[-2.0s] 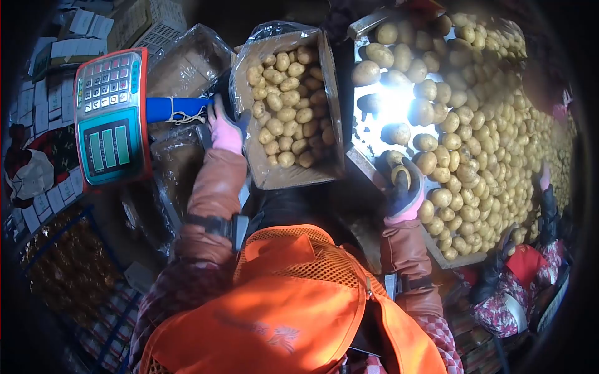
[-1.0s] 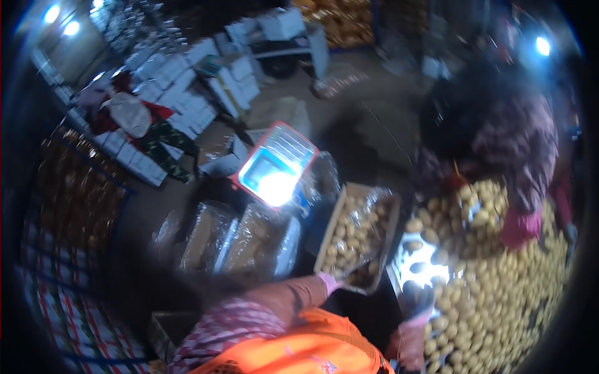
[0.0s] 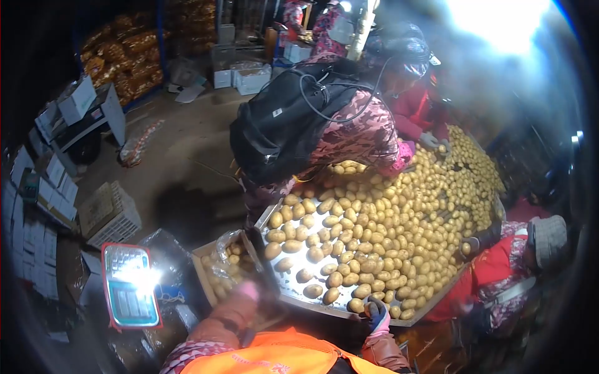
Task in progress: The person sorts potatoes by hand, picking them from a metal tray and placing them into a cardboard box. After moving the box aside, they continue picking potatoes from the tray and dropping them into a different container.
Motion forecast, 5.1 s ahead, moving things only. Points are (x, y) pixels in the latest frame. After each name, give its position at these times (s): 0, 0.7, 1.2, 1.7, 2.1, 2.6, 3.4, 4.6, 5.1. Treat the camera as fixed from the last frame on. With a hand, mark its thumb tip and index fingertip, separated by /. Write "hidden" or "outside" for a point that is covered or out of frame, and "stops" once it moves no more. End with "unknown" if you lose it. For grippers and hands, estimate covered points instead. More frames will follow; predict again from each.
clear plastic liner: (227, 264) (242, 276) (226, 271) stops
small yellow potato: (372, 309) (375, 328) (391, 333) (396, 334) (380, 331) (360, 334) (359, 341) outside outside
left hand: (254, 285)/(254, 282) (238, 270)/(238, 267) (275, 298)/(273, 295) (323, 335)/(320, 327) (377, 331)/(382, 313) (361, 345)/(367, 327) (354, 332)/(365, 321) (325, 342)/(324, 337) (278, 345)/(273, 340)
right hand: (372, 304)/(371, 299) (377, 322)/(375, 319) (397, 324)/(393, 319) (398, 325)/(387, 330) (384, 328)/(370, 319) (378, 325)/(349, 324) (354, 340)/(357, 329) (427, 371)/(422, 367) (423, 371)/(419, 370)

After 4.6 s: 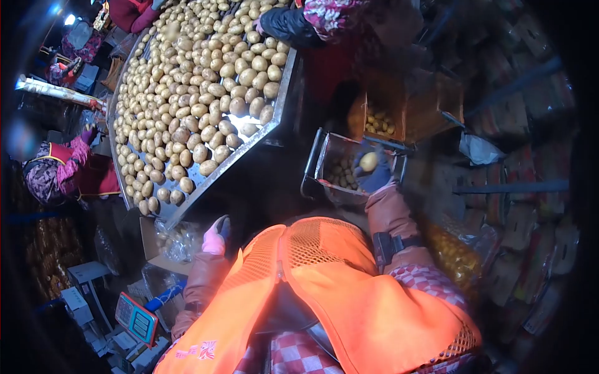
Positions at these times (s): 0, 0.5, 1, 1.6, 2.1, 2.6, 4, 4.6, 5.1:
small yellow potato: (369, 162) (385, 162) (368, 164) hidden hidden hidden hidden hidden hidden
yellow potato: hidden hidden hidden hidden (346, 182) (387, 133) (220, 161) hidden hidden
left hand: (227, 222)/(226, 216) (227, 254)/(225, 253) (235, 263)/(233, 261) (241, 290)/(239, 290) (237, 264)/(236, 264) (240, 227)/(239, 223) (241, 308)/(246, 308) (253, 315)/(253, 313) (271, 313)/(271, 315)
right hand: (380, 145)/(365, 145) (389, 144)/(382, 146) (365, 153)/(364, 151) (362, 186)/(366, 184) (337, 176)/(340, 178) (388, 117)/(380, 119) (214, 170)/(215, 158) (197, 206)/(178, 186) (200, 200)/(176, 186)

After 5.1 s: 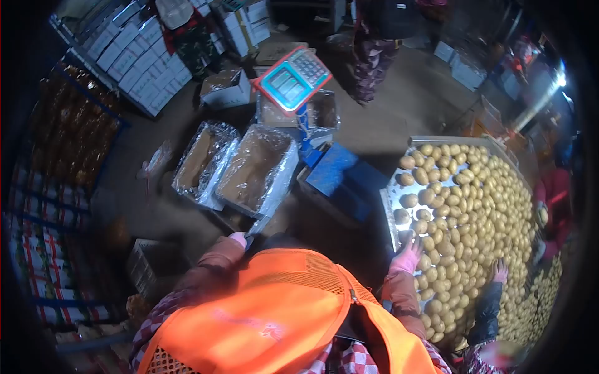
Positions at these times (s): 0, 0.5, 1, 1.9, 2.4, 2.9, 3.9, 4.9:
empty plastic-lined cardboard box: (299, 110) (299, 110) (299, 110) (303, 110) (323, 99) (372, 121) (383, 168) (398, 160)
oval brownish potato: hidden hidden hidden hidden hidden hidden (424, 223) (421, 241)
left hand: (250, 246)/(248, 242) (222, 190)/(217, 195) (267, 175)/(269, 170) (312, 145)/(315, 136) (330, 135)/(324, 129) (338, 142)/(333, 141) (356, 174)/(356, 167) (383, 159)/(381, 148)
right hand: (389, 248)/(413, 232) (393, 250)/(416, 233) (392, 254)/(419, 241) (397, 234)/(412, 220) (395, 228)/(411, 222) (392, 236)/(413, 220) (394, 236)/(414, 224) (435, 235)/(430, 228)

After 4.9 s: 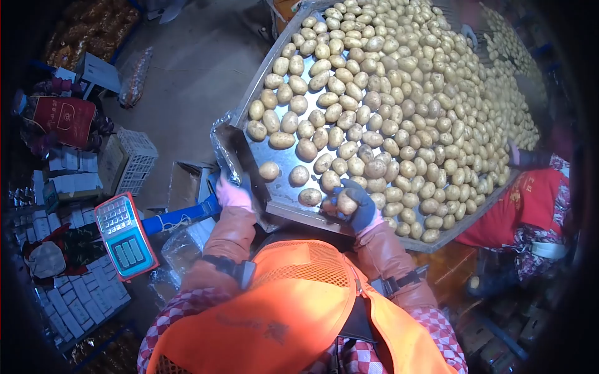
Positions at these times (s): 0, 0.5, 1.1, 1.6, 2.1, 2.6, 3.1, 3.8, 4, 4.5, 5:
oval brownish potato: (347, 202) (393, 218) (428, 207) (418, 294) (405, 267) (457, 288) hidden hidden hidden hidden hidden
left hand: (235, 178)/(222, 172) (237, 201)/(231, 198) (347, 177)/(353, 155) (375, 212)/(384, 204) (415, 235)/(418, 222) (363, 170)/(361, 155) (339, 208)/(340, 188) (287, 193)/(296, 185) (302, 192)/(311, 182) (346, 176)/(354, 162) (355, 152)/(358, 141)
right hand: (351, 191)/(341, 180) (399, 202)/(391, 198) (423, 201)/(427, 186) (429, 283)/(423, 282) (419, 260)/(420, 237) (454, 279)/(460, 282) (430, 193)/(433, 181) (365, 204)/(360, 188) (379, 203)/(376, 189) (384, 211)/(378, 203) (388, 163)/(380, 159)

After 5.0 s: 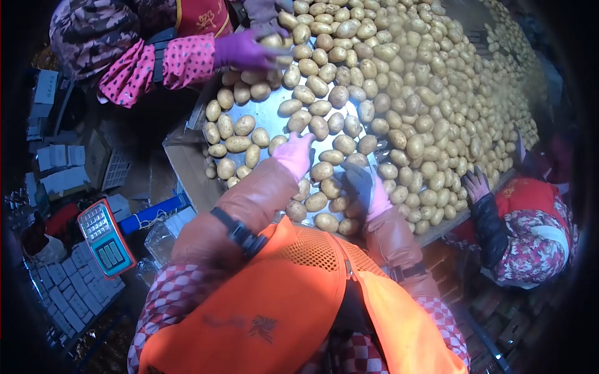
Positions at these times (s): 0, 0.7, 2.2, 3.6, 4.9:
left hand: (313, 155)/(318, 143) (307, 161)/(320, 144) (262, 134)/(248, 115) (344, 189)/(343, 170) (294, 188)/(297, 161)
right hand: (347, 172)/(341, 164) (330, 176)/(333, 154) (392, 224)/(391, 213) (389, 217)/(363, 203) (401, 234)/(389, 223)

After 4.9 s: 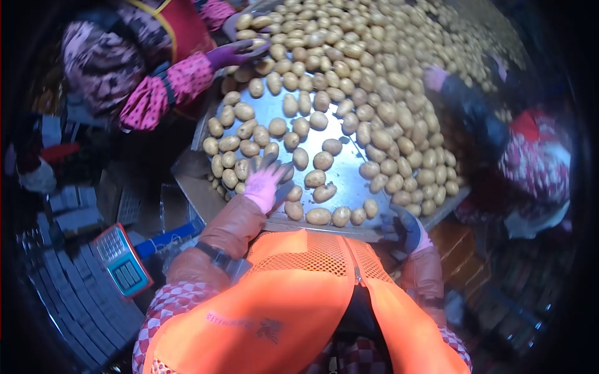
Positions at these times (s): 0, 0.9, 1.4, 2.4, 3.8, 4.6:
round yellow potato: hidden hidden hidden hidden (356, 168) (386, 170)
left hand: (293, 187)/(292, 162) (271, 126)/(272, 111) (268, 162)/(268, 150) (269, 184)/(272, 166) (304, 124)/(315, 114) (336, 98)/(336, 86)
right hand: (403, 210)/(390, 205) (346, 155)/(352, 131) (362, 118)/(367, 107) (332, 199)/(332, 187) (347, 159)/(340, 147) (388, 150)/(372, 147)

